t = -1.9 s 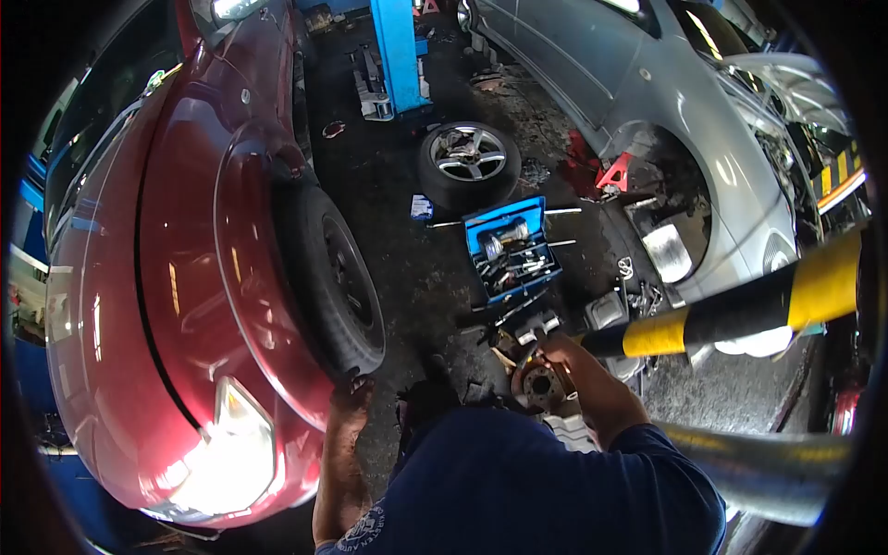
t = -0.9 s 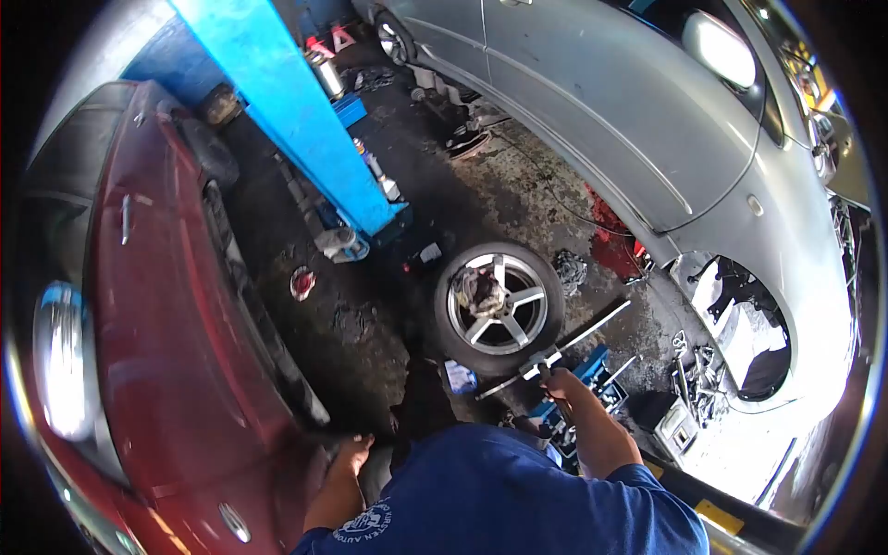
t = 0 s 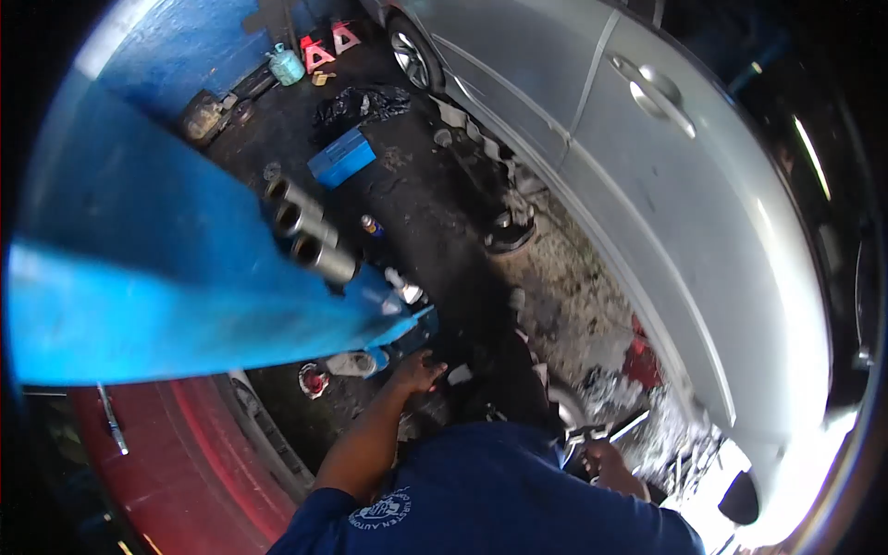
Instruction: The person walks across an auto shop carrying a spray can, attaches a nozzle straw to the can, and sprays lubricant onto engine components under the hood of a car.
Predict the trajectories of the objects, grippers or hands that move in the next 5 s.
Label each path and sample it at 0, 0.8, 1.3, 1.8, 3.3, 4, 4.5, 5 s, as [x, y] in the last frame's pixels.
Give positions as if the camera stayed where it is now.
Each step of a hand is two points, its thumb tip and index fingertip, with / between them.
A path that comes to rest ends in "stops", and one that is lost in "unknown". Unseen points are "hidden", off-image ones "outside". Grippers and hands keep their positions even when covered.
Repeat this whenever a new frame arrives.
small sledgehammer with wooden handle: [590, 451] [587, 226] [534, 198] [534, 187] [388, 384] [325, 517] outside outside
blue and white aerosol spray can: [372, 225] [372, 225] [371, 222] [393, 234] outside [551, 488] [552, 550] outside
left hand: [448, 362]/[429, 352] [429, 239]/[407, 240] [381, 216]/[358, 222] [396, 221]/[383, 218] outside [549, 512]/[570, 520] outside outside
right hand: [581, 438]/[582, 448] [579, 230]/[580, 229] [525, 198]/[539, 204] [526, 192]/[534, 193] [396, 390]/[391, 387] [333, 517]/[332, 515] outside outside

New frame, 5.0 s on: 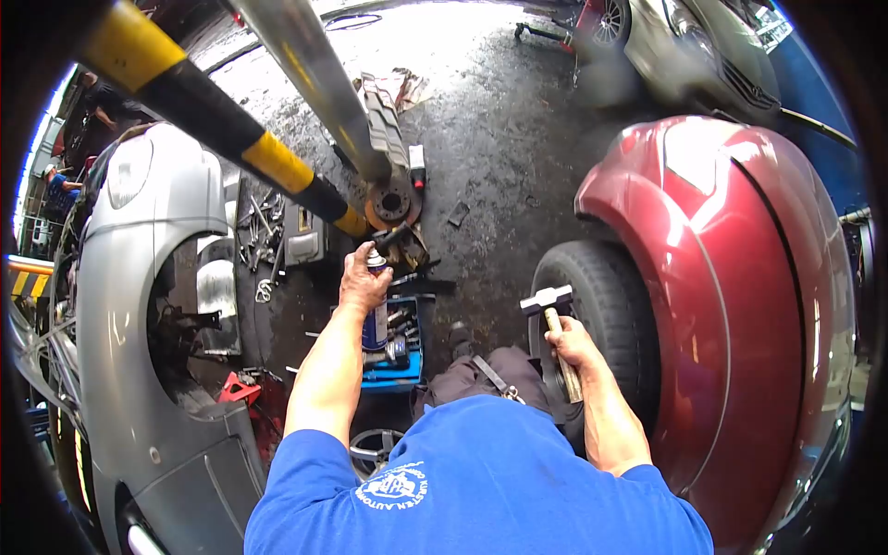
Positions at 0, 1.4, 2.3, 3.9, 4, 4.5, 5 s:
small sledgehammer with wooden handle: [556, 330] [553, 40] outside hidden hidden outside [198, 22]
blue and white aerosol spray can: [375, 302] outside outside hidden outside [204, 25] [159, 57]
left hand: [389, 270]/[372, 242] outside outside [227, 1]/[218, 3] outside/[214, 1] [201, 29]/[195, 36] [156, 59]/[149, 66]
right hand: [547, 332]/[548, 324] [546, 42]/[544, 42] outside outside outside [230, 1]/[231, 2] [197, 23]/[199, 22]

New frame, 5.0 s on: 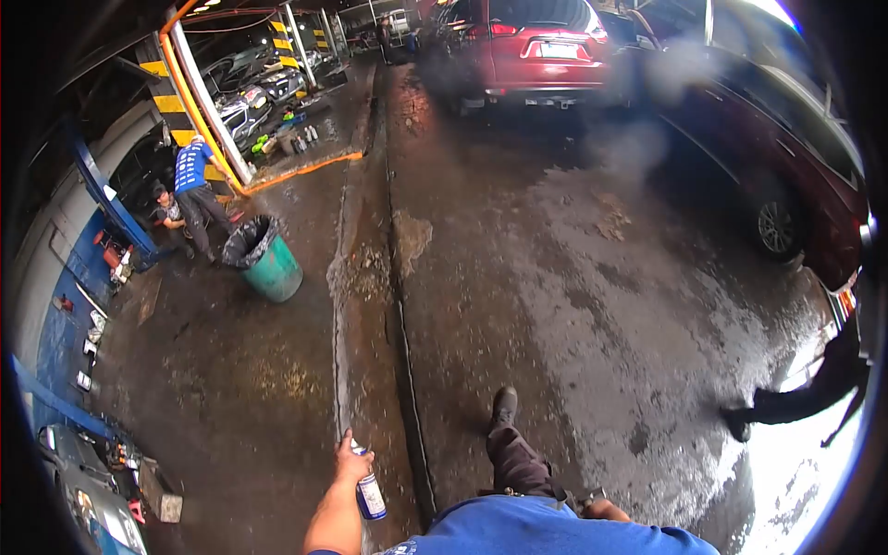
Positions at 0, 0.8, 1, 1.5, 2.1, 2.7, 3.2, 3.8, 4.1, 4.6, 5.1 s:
small sledgehammer with wooden handle: [597, 499] [512, 208] [499, 189] [467, 139] [433, 103] [423, 87] [424, 92] [410, 71] [407, 64] [406, 63] [407, 55]
blue and white aerosol spray can: [365, 484] [377, 277] [369, 205] [370, 163] [358, 113] [363, 103] [360, 84] [363, 79] [365, 75] [370, 60] [371, 60]
left hand: [371, 456]/[345, 428] [376, 260]/[362, 257] [373, 191]/[363, 189] [370, 156]/[361, 159] [359, 110]/[351, 111] [361, 102]/[353, 105] [361, 83]/[355, 84] [365, 79]/[361, 79] [367, 75]/[363, 76] [373, 59]/[370, 58] [373, 60]/[370, 60]
right hand: [582, 511]/[586, 510] [503, 210]/[508, 215] [486, 190]/[489, 195] [458, 142]/[461, 145] [430, 103]/[431, 104] [421, 88]/[422, 87] [421, 92]/[424, 94] [409, 70]/[411, 71] [405, 64]/[406, 65] [403, 63]/[405, 65] [405, 55]/[406, 56]

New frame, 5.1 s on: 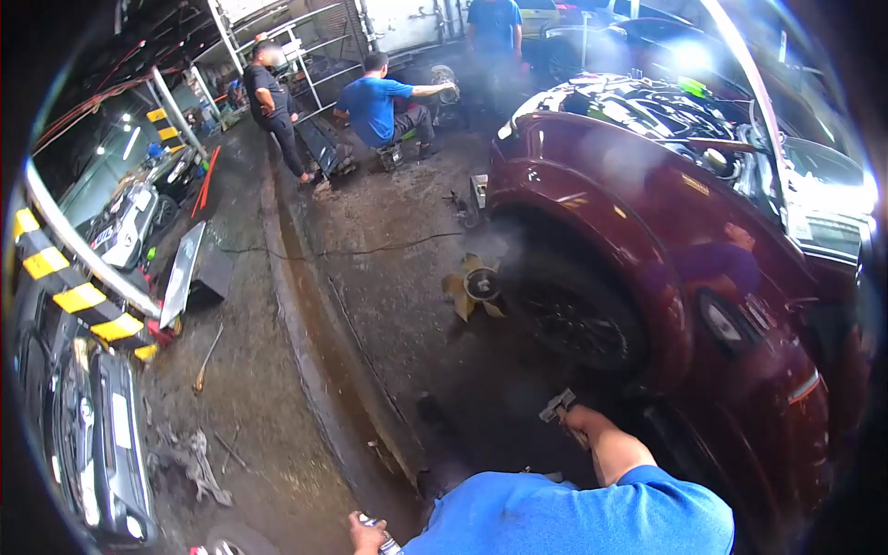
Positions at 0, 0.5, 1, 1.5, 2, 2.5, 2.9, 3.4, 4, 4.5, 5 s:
small sledgehammer with wooden handle: [566, 415] [508, 367] [466, 226] [469, 156] [507, 88] [586, 63] [609, 64] [633, 91] [634, 100] stops
blue and white aerosol spray can: [382, 538] [314, 295] [341, 192] [389, 129] [450, 86] [534, 55] [558, 50] [586, 46] [611, 49] [618, 42] [628, 49]
left hand: [385, 520]/[360, 510] [322, 278]/[309, 263] [352, 185]/[347, 175] [400, 127]/[401, 121] [459, 86]/[464, 79] [542, 56]/[550, 52] [555, 52]/[565, 51] [600, 43]/[597, 51] [615, 52]/[627, 52] [621, 44]/[634, 42] [625, 44]/[645, 49]
right hand: [559, 421]/[560, 420] [493, 374]/[491, 374] [460, 222]/[466, 234] [464, 154]/[473, 160] [499, 89]/[510, 90] [580, 61]/[583, 63] [613, 65]/[613, 68] [639, 92]/[638, 90] [643, 99]/[639, 105] [603, 41]/[624, 52] [612, 45]/[629, 56]

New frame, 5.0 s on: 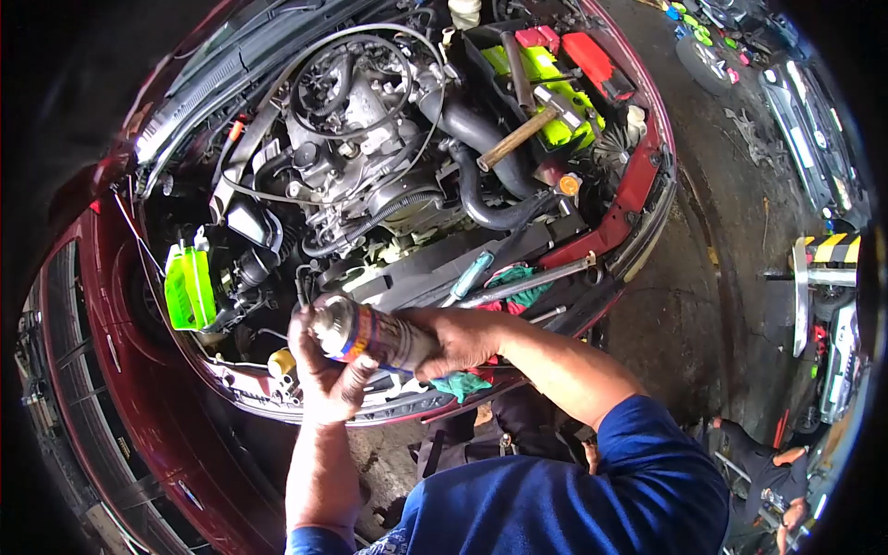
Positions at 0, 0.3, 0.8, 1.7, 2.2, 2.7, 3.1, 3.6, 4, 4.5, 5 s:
blue and white aerosol spray can: [375, 336] [335, 269] [395, 235] [403, 244] hidden hidden hidden hidden hidden hidden hidden
left hand: [369, 365]/[306, 302] [353, 285]/[345, 249] [400, 260]/[408, 218] [405, 266]/[411, 227] [440, 285]/[443, 274] [442, 297]/[443, 281] [443, 298]/[442, 283] [439, 296]/[437, 280] stops
right hand: [424, 384]/[383, 321] [585, 209]/[598, 196] [603, 211]/[617, 197] [411, 199]/[423, 175] stops

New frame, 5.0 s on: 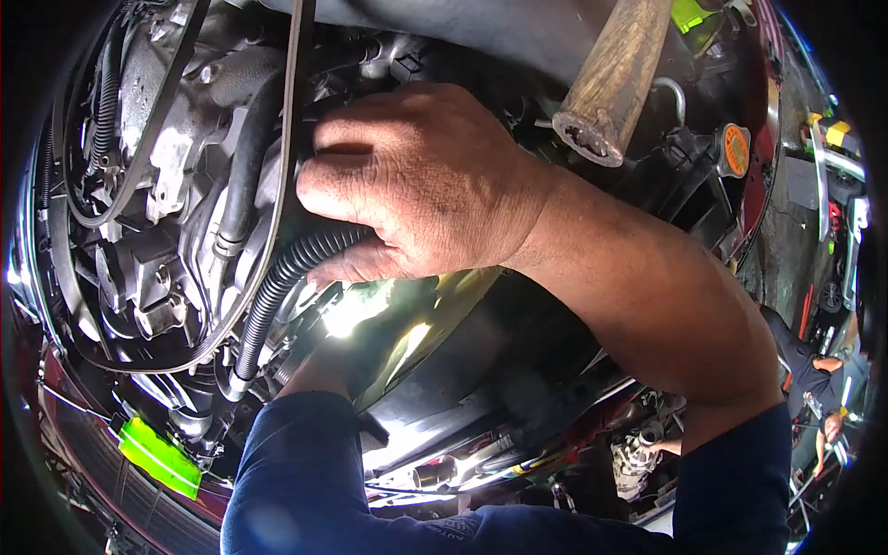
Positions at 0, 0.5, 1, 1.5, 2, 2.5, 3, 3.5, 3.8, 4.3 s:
left hand: [446, 295]/[439, 270] [444, 302]/[439, 273] [435, 305]/[431, 269] [437, 304]/[435, 270] [443, 307]/[442, 280] [444, 306]/[443, 282] [442, 310]/[443, 288] [441, 307]/[443, 288] [435, 308]/[437, 289] [371, 366]/[364, 323]

